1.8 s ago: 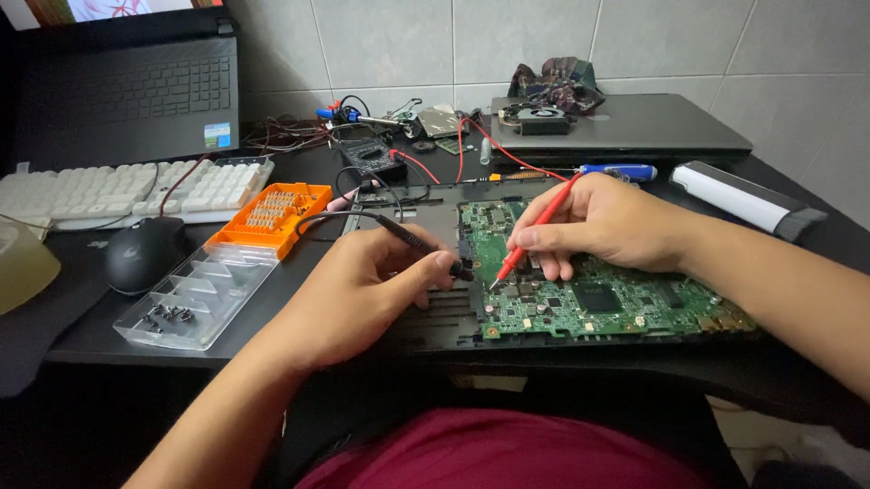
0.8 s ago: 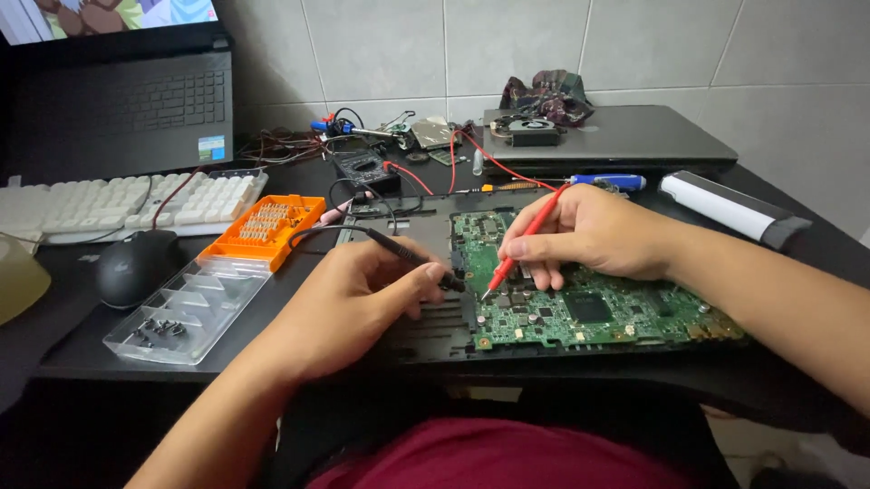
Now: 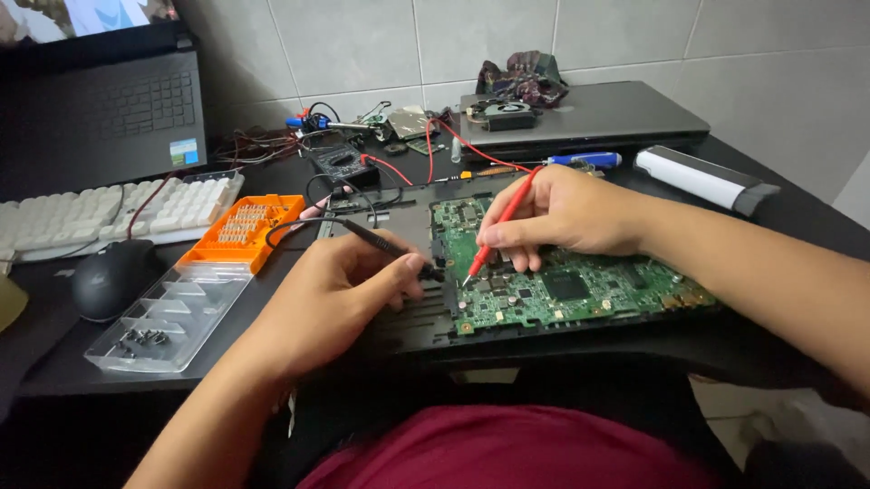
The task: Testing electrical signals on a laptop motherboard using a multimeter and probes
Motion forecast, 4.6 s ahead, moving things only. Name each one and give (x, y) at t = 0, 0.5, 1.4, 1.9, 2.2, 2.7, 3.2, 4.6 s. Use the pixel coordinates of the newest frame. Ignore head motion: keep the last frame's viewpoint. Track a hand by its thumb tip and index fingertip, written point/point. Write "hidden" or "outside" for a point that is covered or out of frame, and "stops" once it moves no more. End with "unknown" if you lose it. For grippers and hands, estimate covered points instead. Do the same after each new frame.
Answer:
left hand: (419, 262)/(424, 278) (425, 258)/(423, 293) (420, 262)/(426, 281) (419, 263)/(419, 295) (419, 264)/(424, 280) (419, 263)/(418, 291) stops

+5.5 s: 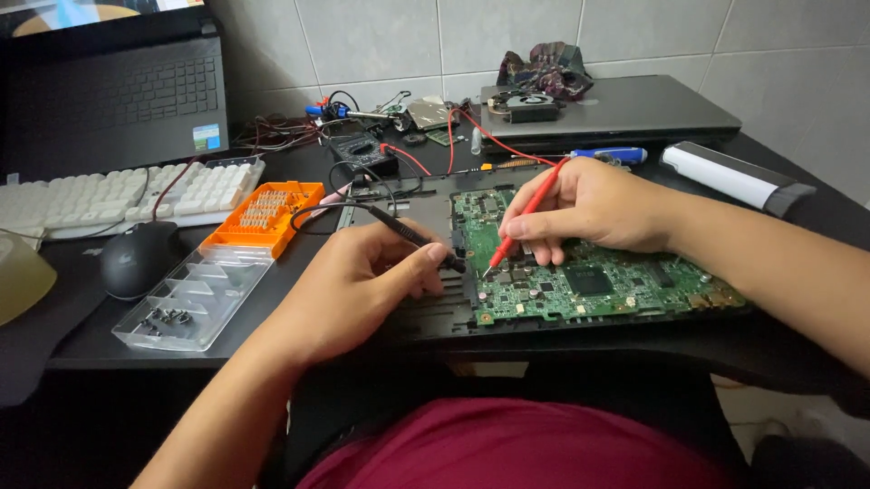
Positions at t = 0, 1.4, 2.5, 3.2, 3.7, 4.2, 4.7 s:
red multimeter probe: (523, 219) (523, 218) (522, 218) (524, 219) (531, 217) (622, 199) (663, 226)
black multimeter probe: (417, 239) (418, 240) (421, 242) (420, 244) (421, 244) (422, 249) (469, 272)
left hand: (442, 250)/(441, 283) (441, 253)/(444, 275) (444, 253)/(440, 290) (443, 255)/(439, 291) (445, 256)/(439, 293) (443, 262)/(449, 266) (488, 284)/(495, 282)
right hand: (510, 234)/(504, 247) (509, 234)/(505, 247) (510, 233)/(504, 246) (513, 234)/(507, 247) (517, 234)/(513, 248) (602, 226)/(588, 235) (642, 230)/(633, 235)

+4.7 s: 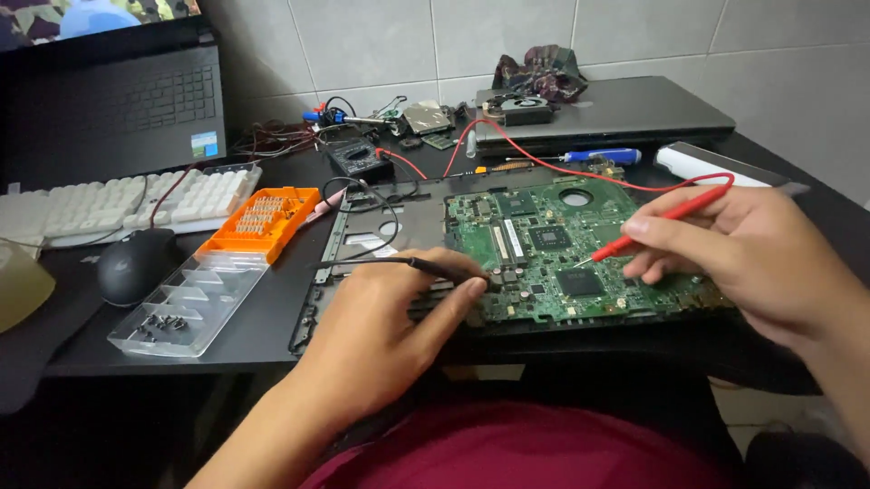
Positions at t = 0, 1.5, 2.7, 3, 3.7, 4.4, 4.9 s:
red multimeter probe: (652, 225) (632, 209) (616, 244) stops
black multimeter probe: (457, 274) (467, 237) (475, 263) stops
left hand: (475, 286)/(484, 284) (492, 245)/(497, 253) (499, 273)/(503, 278) (500, 275)/(504, 278) stops
right hand: (632, 230)/(624, 235) (605, 222)/(603, 224) (590, 256)/(589, 256) stops

